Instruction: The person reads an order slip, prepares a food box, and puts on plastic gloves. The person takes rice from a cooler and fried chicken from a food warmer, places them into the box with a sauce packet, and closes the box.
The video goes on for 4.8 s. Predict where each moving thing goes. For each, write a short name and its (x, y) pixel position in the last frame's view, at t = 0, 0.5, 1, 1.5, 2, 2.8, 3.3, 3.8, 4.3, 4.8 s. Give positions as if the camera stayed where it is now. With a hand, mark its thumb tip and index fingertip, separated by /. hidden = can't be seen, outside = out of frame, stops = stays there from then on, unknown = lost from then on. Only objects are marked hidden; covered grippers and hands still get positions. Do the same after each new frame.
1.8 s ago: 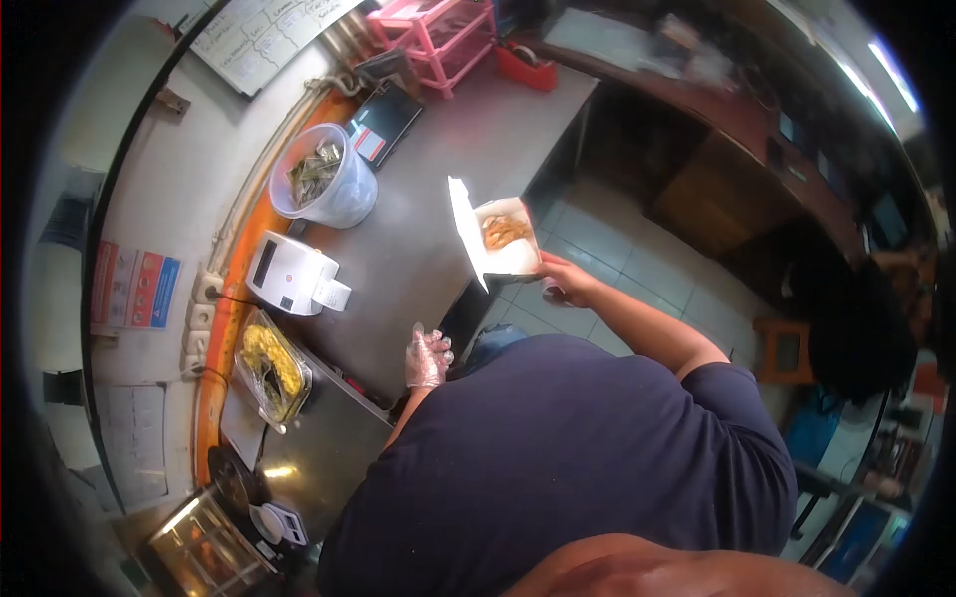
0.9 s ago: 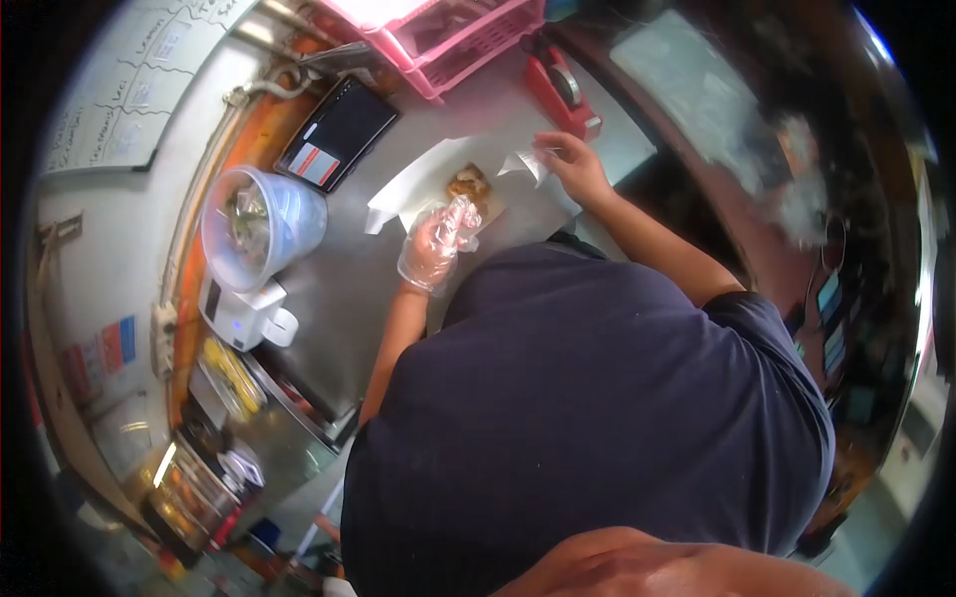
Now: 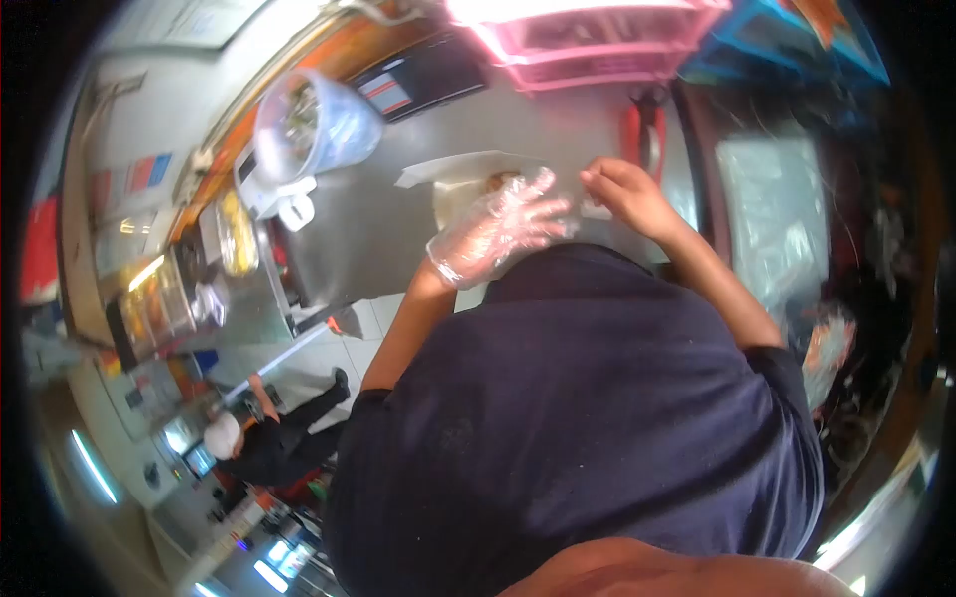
clear plastic glove: (497, 228) (432, 269) (322, 256) (284, 278) (217, 278) (212, 234) (212, 234) (212, 234) hidden hidden
small white paper scrap: hidden hidden hidden hidden hidden (223, 251) (211, 271) (221, 267) hidden hidden
left hand: (503, 182)/(547, 177) (429, 229)/(480, 215) (287, 299)/(306, 277) (263, 310)/(269, 299) (212, 308)/(215, 302) (228, 259)/(229, 257) (215, 277)/(217, 276) (221, 269)/(220, 273) (361, 312)/(359, 298) (409, 282)/(412, 266)
right hand: (581, 182)/(579, 191) (495, 232)/(499, 233) (356, 223)/(361, 223) (347, 235)/(345, 219) (326, 234)/(326, 221) (278, 231)/(284, 215) (289, 236)/(294, 219) (328, 257)/(334, 240) (357, 381)/(352, 339) (521, 288)/(533, 253)

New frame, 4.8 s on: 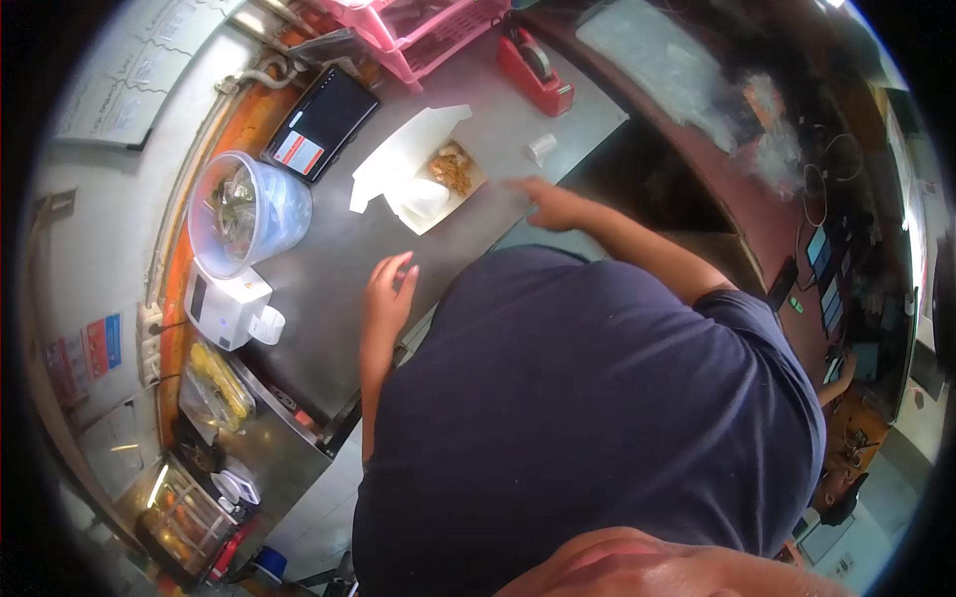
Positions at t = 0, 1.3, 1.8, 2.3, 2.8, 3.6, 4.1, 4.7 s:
white printed order slip: (541, 148) (482, 120) (469, 139) (462, 105) (431, 173) (375, 336) (352, 280) (344, 259)
orange sauce packet: hidden hidden hidden outside (511, 38) (428, 173) (439, 214) (435, 212)
left hand: (417, 270)/(410, 255) (464, 90)/(468, 92) (448, 112)/(448, 110) (440, 81)/(443, 79) (403, 167)/(402, 164) (350, 353)/(351, 343) (309, 300)/(315, 285) (289, 287)/(303, 266)
right hand: (521, 217)/(508, 183) outside outside outside outside (418, 160)/(415, 158) (437, 198)/(421, 206) (431, 202)/(425, 205)

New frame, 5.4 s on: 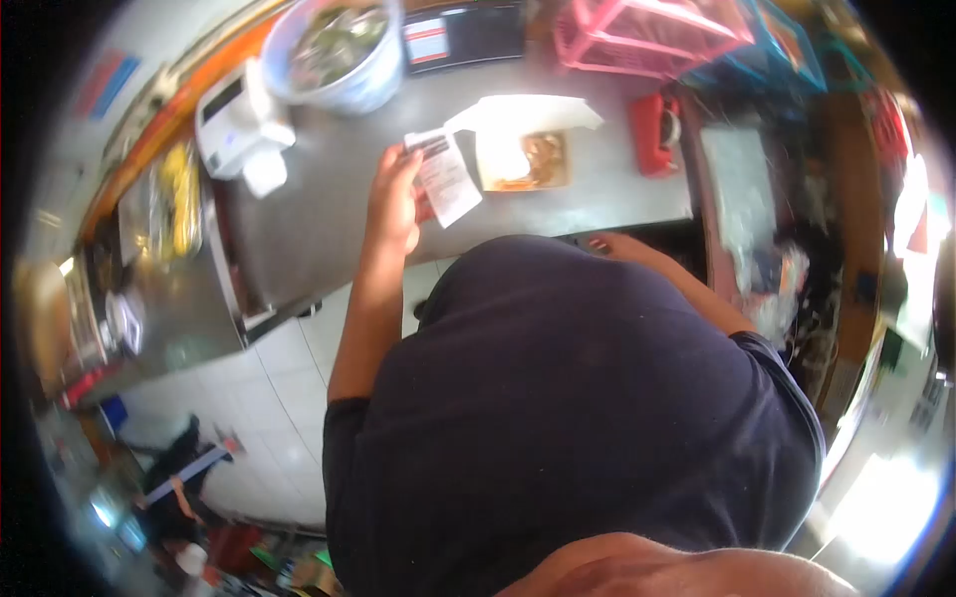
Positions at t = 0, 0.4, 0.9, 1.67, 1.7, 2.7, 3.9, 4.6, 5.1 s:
white printed order slip: (445, 178) (584, 182) (623, 175) (609, 167) (608, 165) (607, 165) (608, 163) (613, 156) (613, 156)
black pen: hidden hidden hidden (706, 104) (707, 114) (640, 188) (690, 123) hidden hidden
left hand: (419, 151)/(427, 146) (583, 170)/(580, 148) (623, 181)/(622, 153) (613, 181)/(598, 153) (612, 180)/(597, 152) (608, 190)/(604, 176) (609, 191)/(600, 162) (604, 214)/(596, 196) (587, 87)/(570, 71)
right hand: (590, 257)/(584, 240) (619, 184)/(616, 173) (668, 97)/(676, 96) (708, 94)/(696, 92) (707, 99)/(697, 102) (641, 190)/(637, 185) (681, 130)/(680, 128) (710, 233)/(705, 240) (704, 168)/(689, 149)

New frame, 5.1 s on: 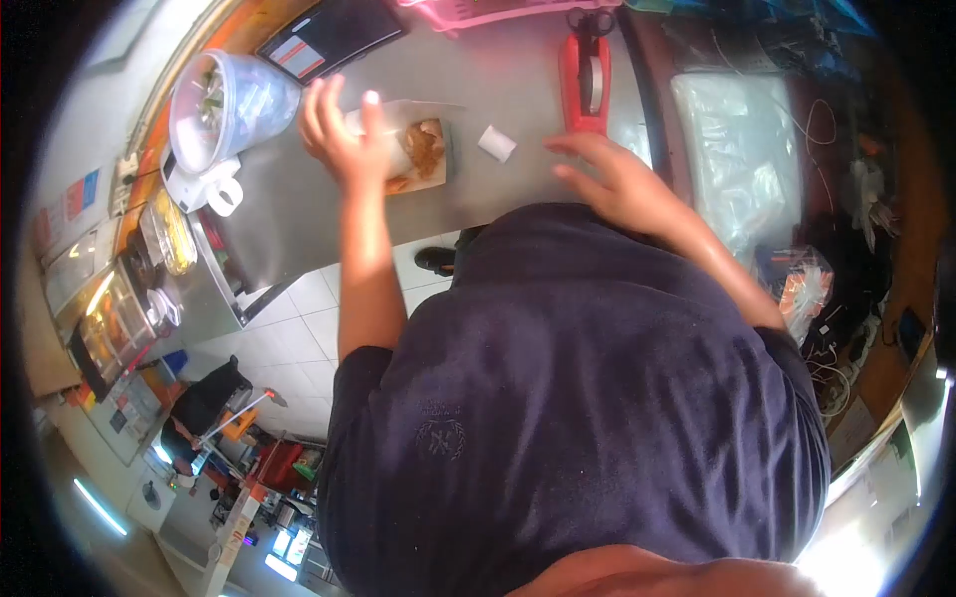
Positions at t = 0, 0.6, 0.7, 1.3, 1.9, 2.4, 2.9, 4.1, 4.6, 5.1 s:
left hand: (380, 95)/(355, 85) (397, 173)/(356, 151) (397, 171)/(358, 143) (370, 188)/(349, 167) (379, 188)/(376, 185) (377, 190)/(373, 186) (317, 170)/(310, 160) (347, 157)/(364, 153) (369, 173)/(371, 160) (390, 205)/(376, 150)
right hand: (562, 173)/(552, 137) (427, 168)/(430, 128) (424, 166)/(440, 123) (413, 163)/(409, 137) (411, 132)/(409, 118) (408, 138)/(404, 124) (427, 190)/(425, 151) (401, 151)/(437, 152) (423, 164)/(447, 138) (410, 196)/(382, 149)

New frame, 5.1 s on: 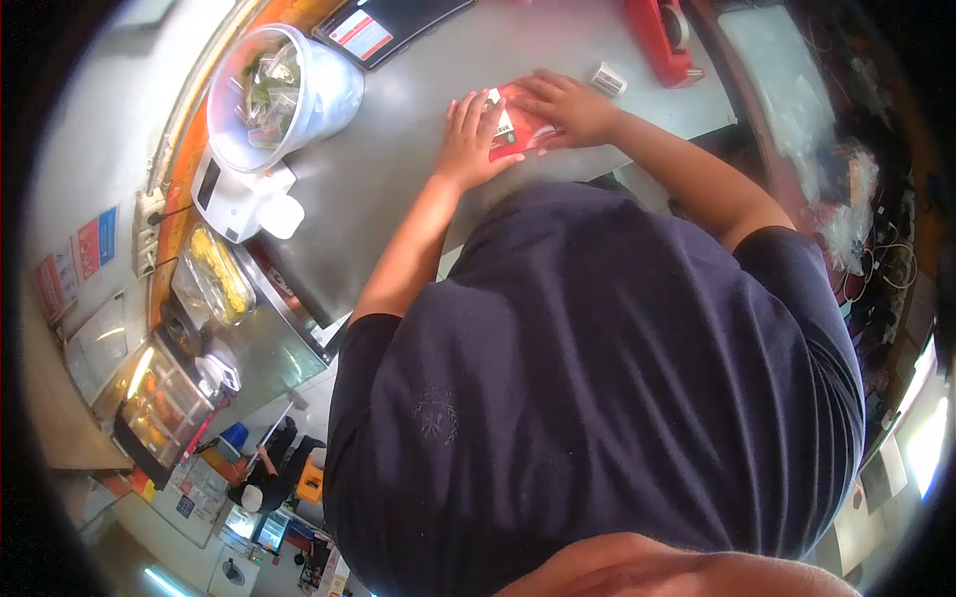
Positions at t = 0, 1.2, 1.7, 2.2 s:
left hand: (525, 159)/(504, 98) (495, 156)/(513, 128) (508, 162)/(520, 135) (521, 149)/(526, 101)
right hand: (545, 146)/(512, 96) (551, 133)/(519, 121) (556, 138)/(529, 128) (553, 146)/(538, 135)

